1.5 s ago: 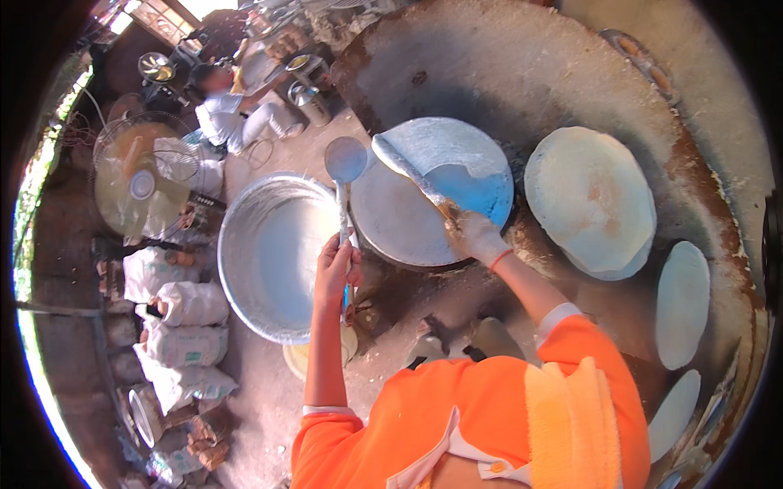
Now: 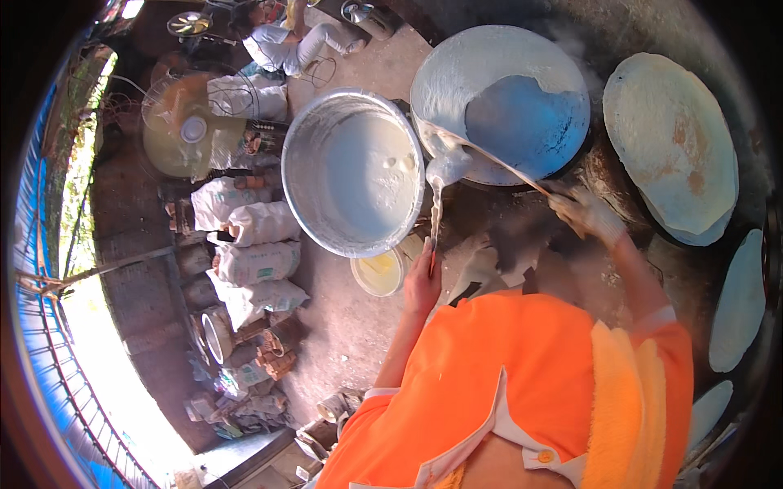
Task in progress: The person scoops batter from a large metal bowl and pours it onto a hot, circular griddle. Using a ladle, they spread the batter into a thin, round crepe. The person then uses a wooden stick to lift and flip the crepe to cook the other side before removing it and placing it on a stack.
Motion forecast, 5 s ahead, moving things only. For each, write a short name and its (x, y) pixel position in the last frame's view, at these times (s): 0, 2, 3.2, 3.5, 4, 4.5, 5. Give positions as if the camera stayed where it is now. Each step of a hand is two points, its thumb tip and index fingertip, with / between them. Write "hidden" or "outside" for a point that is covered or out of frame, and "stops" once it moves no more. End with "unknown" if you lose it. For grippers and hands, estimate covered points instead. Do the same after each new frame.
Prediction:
metal ladle with blue handle: (437, 208) hidden (419, 206) (442, 192) (469, 167) (437, 142) (420, 158)
long wooden spreading stick: (495, 160) (520, 186) (559, 142) (579, 147) (581, 82) (567, 136) (517, 131)
left hand: (436, 260)/(427, 239) (161, 360)/(178, 348) (425, 237)/(435, 222) (445, 224)/(456, 209) (465, 207)/(478, 192) (432, 180)/(443, 168) (423, 192)/(433, 176)
right hand: (557, 212)/(549, 196) (526, 227)/(517, 247) (573, 200)/(574, 221) (592, 217)/(592, 231) (582, 142)/(591, 133) (566, 200)/(573, 182) (543, 192)/(550, 170)

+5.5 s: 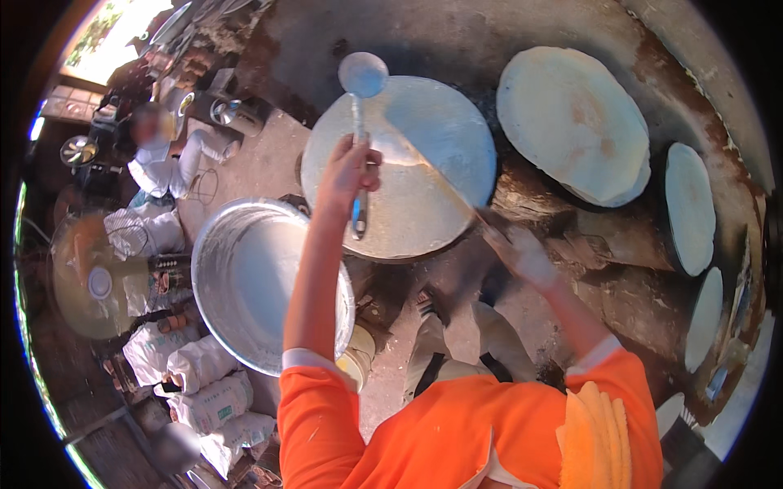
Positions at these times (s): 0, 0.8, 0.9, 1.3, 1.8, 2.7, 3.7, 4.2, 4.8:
metal ladle with blue handle: (360, 132) (329, 244) (296, 259) (349, 227) (437, 179) (516, 157) (646, 187) (662, 180) (708, 281)
long wooden spreading stick: (440, 180) (398, 210) (442, 185) (418, 215) (432, 225) (512, 193) (640, 214) (655, 197) (696, 291)
browned round crepes held together: (573, 125) (573, 125) (573, 125) (573, 125) (583, 125) (556, 123) (656, 200) (686, 219) (680, 408)
left hand: (365, 146)/(369, 147) (326, 263)/(337, 248) (305, 285)/(310, 266) (249, 347)/(238, 341) (463, 248)/(445, 212) (544, 223)/(527, 192) (643, 240)/(633, 209) (655, 220)/(651, 198) (694, 304)/(696, 284)
right hand: (500, 240)/(494, 230) (438, 245)/(432, 225) (466, 227)/(460, 199) (441, 257)/(434, 228) (598, 183)/(612, 171) (630, 168)/(630, 173) (690, 256)/(692, 259) (710, 286)/(715, 278) (664, 456)/(666, 456)

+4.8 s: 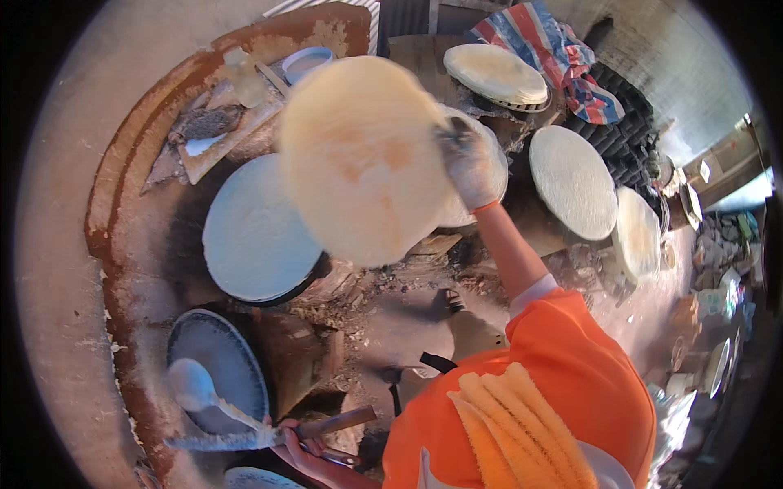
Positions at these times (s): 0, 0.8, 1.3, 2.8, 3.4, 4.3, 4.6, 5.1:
metal ladle with blue handle: (245, 421) (318, 318) (321, 365) (382, 229) (383, 263) (357, 294) (355, 303) (348, 306)
long wooden spreading stick: (272, 436) (332, 347) (344, 391) (398, 268) (399, 295) (369, 324) (370, 330) (361, 334)
browned round crepes held together: (366, 160) (438, 163) (438, 163) (438, 163) (435, 158) (431, 155) (436, 153) (433, 142)
left hand: (281, 430)/(262, 420) (372, 347)/(345, 334) (376, 384)/(352, 377) (424, 272)/(394, 253) (430, 296)/(402, 282) (413, 324)/(382, 309) (406, 329)/(380, 316) (400, 333)/(374, 319)
right hand: (448, 132)/(445, 121) (457, 276)/(455, 279) (440, 256)/(441, 255) (500, 192)/(508, 178) (476, 215)/(468, 180) (452, 206)/(448, 198) (461, 211)/(455, 195) (464, 182)/(463, 173)

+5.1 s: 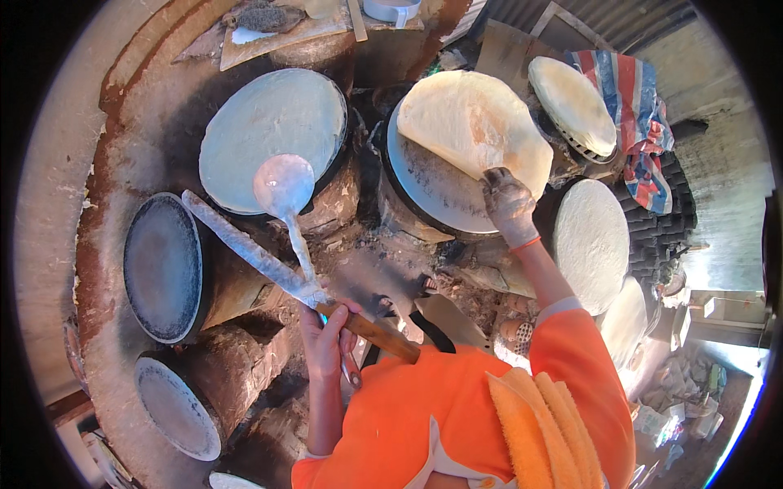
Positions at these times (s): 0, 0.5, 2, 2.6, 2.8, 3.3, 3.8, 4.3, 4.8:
metal ladle with blue handle: (303, 257) (312, 237) (245, 256) (215, 366) (207, 368) (190, 319) (175, 301) (183, 243) (298, 156)
long wooden spreading stick: (303, 291) (313, 272) (263, 290) (229, 387) (220, 389) (200, 344) (188, 327) (194, 274) (305, 188)
browned round crepes held together: (475, 131) (498, 86) (576, 103) stops
pale round crepe: (273, 139) (273, 139) (273, 139) (273, 139) (273, 139) (286, 154) (267, 139) (405, 79) (586, 212)
left hand: (341, 308)/(324, 281) (354, 288)/(334, 266) (284, 292)/(266, 273) (247, 389)/(235, 375) (238, 389)/(228, 375) (220, 344)/(211, 334) (201, 326)/(195, 315) (206, 276)/(198, 259) (329, 198)/(332, 190)
right hand: (485, 186)/(489, 176) (544, 73)/(551, 65) (566, 160)/(566, 158) (253, 216)/(261, 226) (230, 239)/(224, 222) (287, 84)/(295, 66) (278, 60)/(282, 53) (494, 45)/(502, 50) (521, 58)/(524, 53)

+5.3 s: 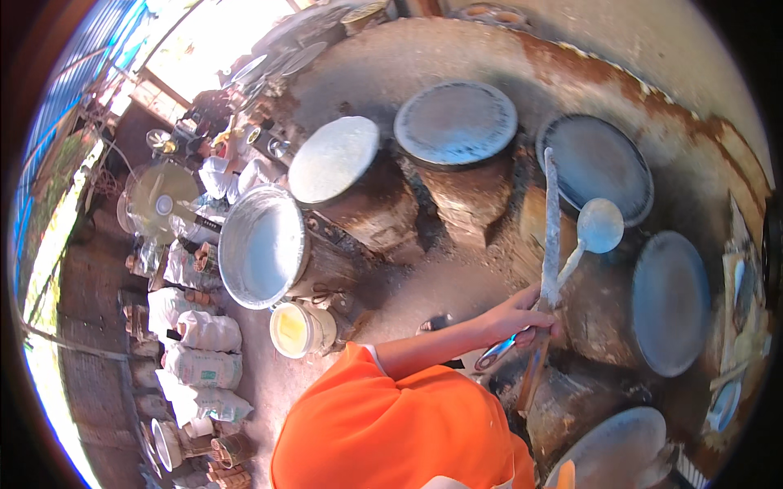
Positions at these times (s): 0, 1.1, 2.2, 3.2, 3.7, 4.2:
metal ladle with blue handle: (565, 271) (254, 232) (278, 248) (200, 227) (203, 188) (393, 98)
long wooden spreading stick: (549, 281) (254, 242) (288, 236) (212, 189) (259, 170) (457, 145)
left hand: (551, 318)/(558, 297) (267, 240)/(265, 238) (281, 252)/(281, 255) (192, 234)/(198, 230) (201, 201)/(207, 200) (387, 105)/(395, 112)
right hand: (618, 383)/(628, 376) (319, 229)/(321, 219) (302, 239)/(296, 232) (231, 191)/(225, 186) (286, 180)/(291, 173) (455, 185)/(462, 173)

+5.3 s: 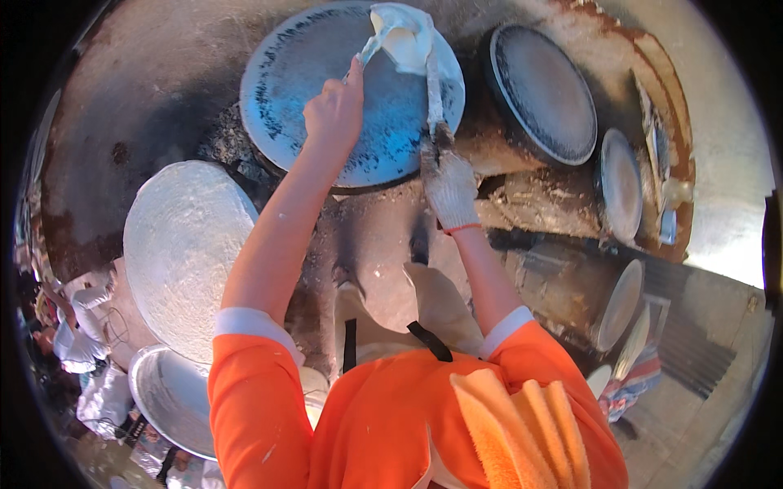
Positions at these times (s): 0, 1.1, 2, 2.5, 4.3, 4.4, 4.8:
metal ladle with blue handle: (367, 55) (268, 177) (314, 220) (145, 251) (352, 218) (352, 188) (350, 170)
long wooden spreading stick: (434, 104) (326, 108) (324, 117) (327, 187) (396, 114) (406, 114) (441, 109)
left hand: (342, 99)/(350, 62) (309, 229)/(278, 204) (349, 275)/(326, 252) (268, 326)/(244, 276) (389, 271)/(359, 229) (380, 238)/(363, 208) (374, 191)/(366, 182)
right hand: (426, 146)/(438, 127) (378, 150)/(373, 134) (395, 141)/(379, 127) (358, 238)/(348, 230) (451, 183)/(446, 176) (438, 168)/(428, 156) (431, 190)/(428, 176)

